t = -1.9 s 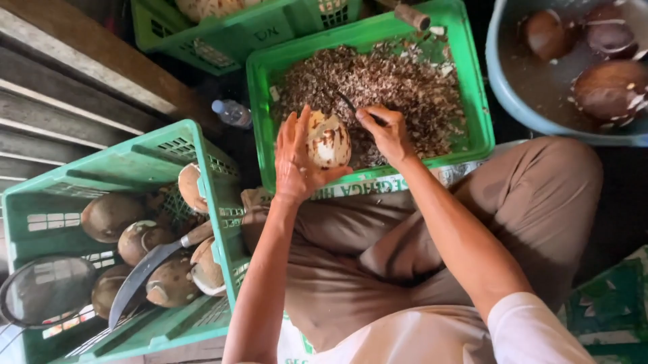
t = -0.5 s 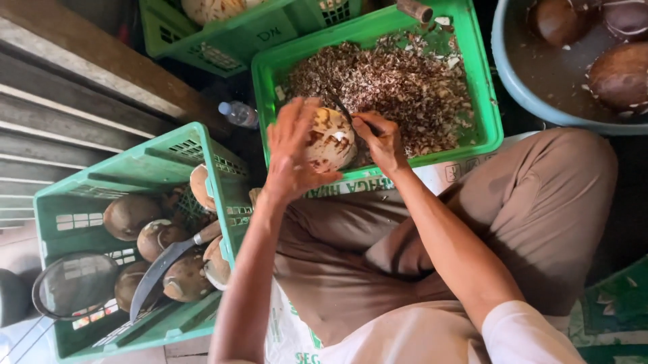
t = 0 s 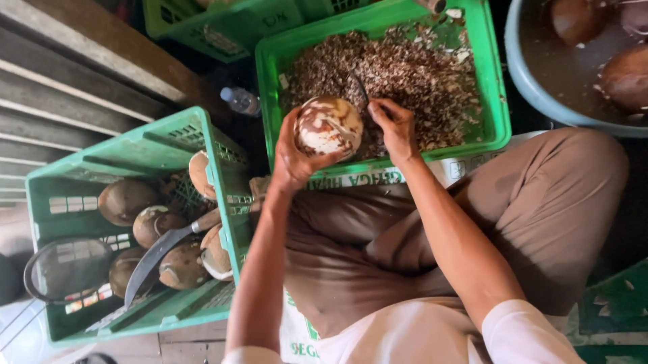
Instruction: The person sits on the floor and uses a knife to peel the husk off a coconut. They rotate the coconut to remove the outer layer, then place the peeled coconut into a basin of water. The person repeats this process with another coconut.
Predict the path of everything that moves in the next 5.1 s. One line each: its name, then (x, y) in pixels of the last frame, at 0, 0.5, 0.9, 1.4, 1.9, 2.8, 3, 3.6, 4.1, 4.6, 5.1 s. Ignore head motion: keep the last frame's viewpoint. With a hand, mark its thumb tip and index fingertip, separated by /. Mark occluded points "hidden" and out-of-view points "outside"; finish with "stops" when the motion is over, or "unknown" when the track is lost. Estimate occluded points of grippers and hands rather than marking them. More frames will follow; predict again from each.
small black peeling knife: (367, 96) (362, 110) (359, 116) (323, 122) (336, 101) (340, 117) (338, 102) (358, 97) (383, 81) (351, 101) (357, 110)
left hand: (345, 159)/(305, 108) (365, 144)/(284, 129) (340, 172)/(313, 100) (349, 148)/(310, 99) (345, 140)/(315, 109) (345, 142)/(309, 117) (349, 137)/(311, 110) (341, 139)/(303, 108) (337, 143)/(292, 108) (364, 154)/(304, 97) (353, 149)/(313, 103)
right hand: (370, 105)/(367, 103) (355, 120)/(359, 111) (350, 119)/(349, 111) (334, 125)/(332, 122) (322, 102)/(320, 109) (323, 116)/(325, 119) (326, 103)/(326, 103) (341, 95)/(338, 96) (385, 95)/(381, 95) (346, 120)/(354, 107) (350, 109)/(347, 107)

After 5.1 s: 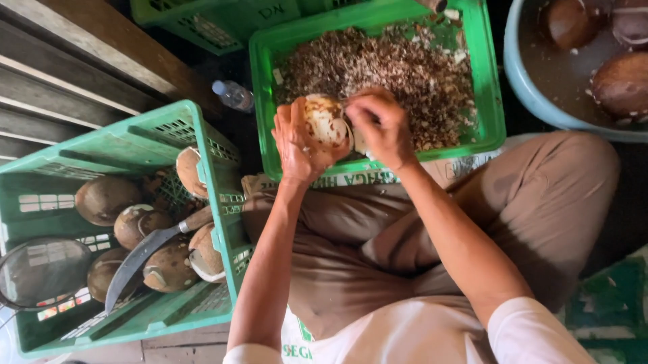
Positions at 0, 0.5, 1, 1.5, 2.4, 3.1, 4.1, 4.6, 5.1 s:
partly peeled white coconut: (324, 125) (323, 126) (317, 114) (319, 123) (313, 126) (315, 115) (322, 135) (322, 126) (323, 118)
small black peeling knife: (354, 109) (339, 108) (301, 128) (343, 83) (319, 119) (307, 117) (317, 113) (321, 104) (308, 117)
left hand: (348, 149)/(308, 101) (345, 149)/(306, 108) (337, 133)/(311, 105) (345, 149)/(299, 104) (338, 144)/(325, 140) (346, 137)/(334, 137) (346, 138)/(333, 129) (344, 138)/(332, 127) (345, 131)/(340, 134)
right hand: (347, 108)/(344, 106) (324, 109)/(319, 110) (312, 129)/(310, 122) (351, 96)/(348, 99) (334, 125)/(331, 122) (314, 120)/(315, 113) (327, 116)/(324, 114) (328, 108)/(327, 106) (320, 121)/(320, 113)

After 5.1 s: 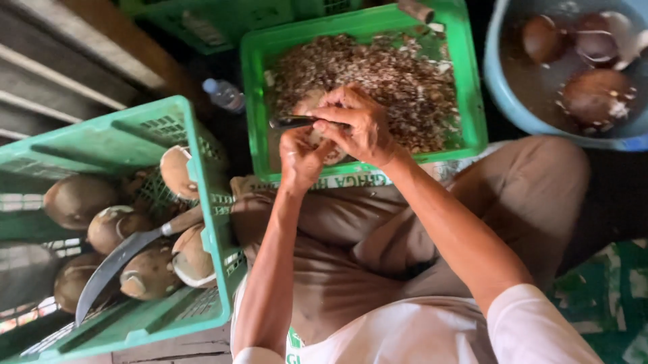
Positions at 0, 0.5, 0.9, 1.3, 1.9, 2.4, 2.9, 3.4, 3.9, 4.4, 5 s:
partly peeled white coconut: (314, 123) (313, 138) (316, 136) (315, 137) (314, 136) (309, 139) (308, 129) (311, 128) (311, 127) (312, 134) (312, 128)
small black peeling knife: (302, 121) (306, 111) (330, 104) (337, 115) (326, 119) (309, 111) (307, 118) (299, 119) (317, 110) (349, 110) (347, 107)
left hand: (336, 137)/(331, 140) (335, 138)/(325, 124) (327, 145)/(315, 129) (338, 150)/(324, 138) (336, 144)/(302, 112) (329, 142)/(319, 130) (334, 138)/(324, 126) (333, 138)/(327, 131) (334, 132)/(321, 118) (323, 155)/(316, 144) (307, 132)/(261, 103)
right hand: (314, 125)/(314, 117) (319, 114)/(313, 109) (321, 105)/(320, 104) (337, 118)/(333, 118) (309, 118)/(309, 118) (313, 114)/(311, 110) (318, 123)/(314, 113) (311, 123)/(309, 113) (325, 117)/(323, 109) (350, 115)/(347, 115) (338, 123)/(343, 110)

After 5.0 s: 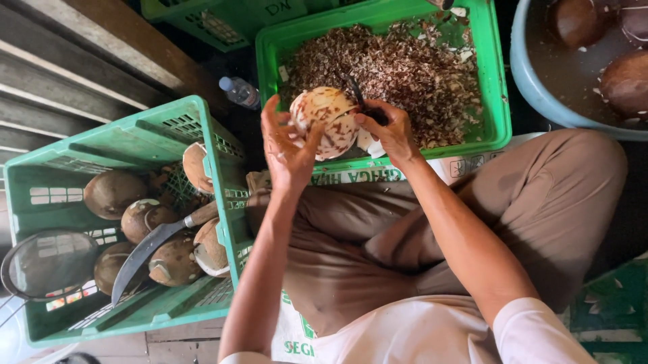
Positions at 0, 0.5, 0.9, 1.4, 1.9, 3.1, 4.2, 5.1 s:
small black peeling knife: (361, 100) (359, 97) (356, 96) (355, 103) hidden (320, 106) (362, 110) (338, 102)
left hand: (319, 126)/(273, 97) (349, 157)/(298, 100) (339, 162)/(334, 89) (355, 156)/(326, 89) (358, 149)/(324, 94) (355, 139)/(316, 95) (350, 147)/(318, 83) (354, 140)/(312, 96)
right hand: (352, 116)/(358, 103) (356, 113)/(361, 103) (358, 109)/(359, 101) (364, 107)/(358, 104) (330, 122)/(329, 123) (333, 113)/(333, 110) (358, 106)/(357, 108) (352, 112)/(347, 108)

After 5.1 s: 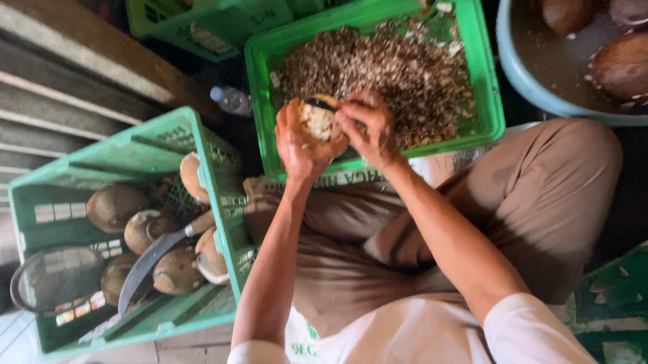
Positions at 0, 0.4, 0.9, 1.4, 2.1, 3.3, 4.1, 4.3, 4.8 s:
partly peeled white coconut: (318, 120) (315, 119) (320, 121) (326, 126) (331, 124) (315, 122) (312, 117) (317, 119) (312, 130)
small black peeling knife: (326, 105) (328, 109) (309, 110) (324, 100) (338, 101) (334, 101) (310, 111) (343, 98) (349, 104)
left hand: (346, 142)/(300, 101) (342, 138)/(300, 101) (345, 148)/(305, 92) (335, 136)/(316, 97) (356, 152)/(325, 105) (340, 143)/(316, 137) (344, 143)/(333, 133) (343, 148)/(329, 139) (316, 167)/(304, 126)
right hand: (340, 115)/(335, 111) (331, 116)/(328, 108) (327, 115)/(326, 114) (328, 102)/(329, 102) (338, 106)/(338, 108) (339, 110)/(335, 103) (320, 114)/(318, 113) (330, 99)/(330, 93) (343, 107)/(340, 100)

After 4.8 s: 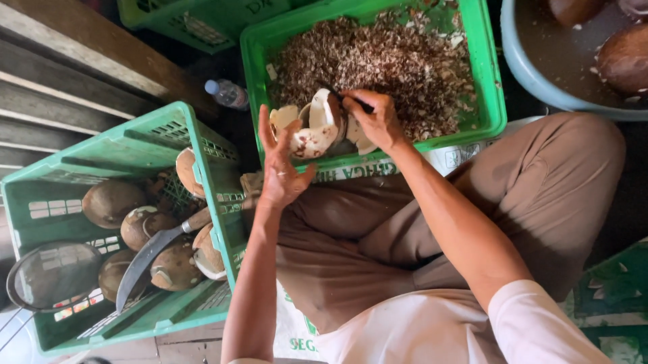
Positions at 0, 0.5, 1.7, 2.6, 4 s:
partly peeled white coconut: (309, 126) (285, 126) (309, 133) (280, 145) (285, 141)
small black peeling knife: (346, 98) (357, 81) (388, 93) stops
small brown coconut: (577, 7) (577, 7) outside outside hidden
large oval brown coconut: (625, 61) (625, 61) (625, 61) (625, 61) outside
left hand: (313, 163)/(301, 122) (294, 155)/(271, 134) (289, 164)/(288, 129) (266, 179)/(260, 145) (271, 173)/(272, 157)
right hand: (340, 101)/(338, 95) (368, 89)/(365, 82) (545, 15)/outside outside outside

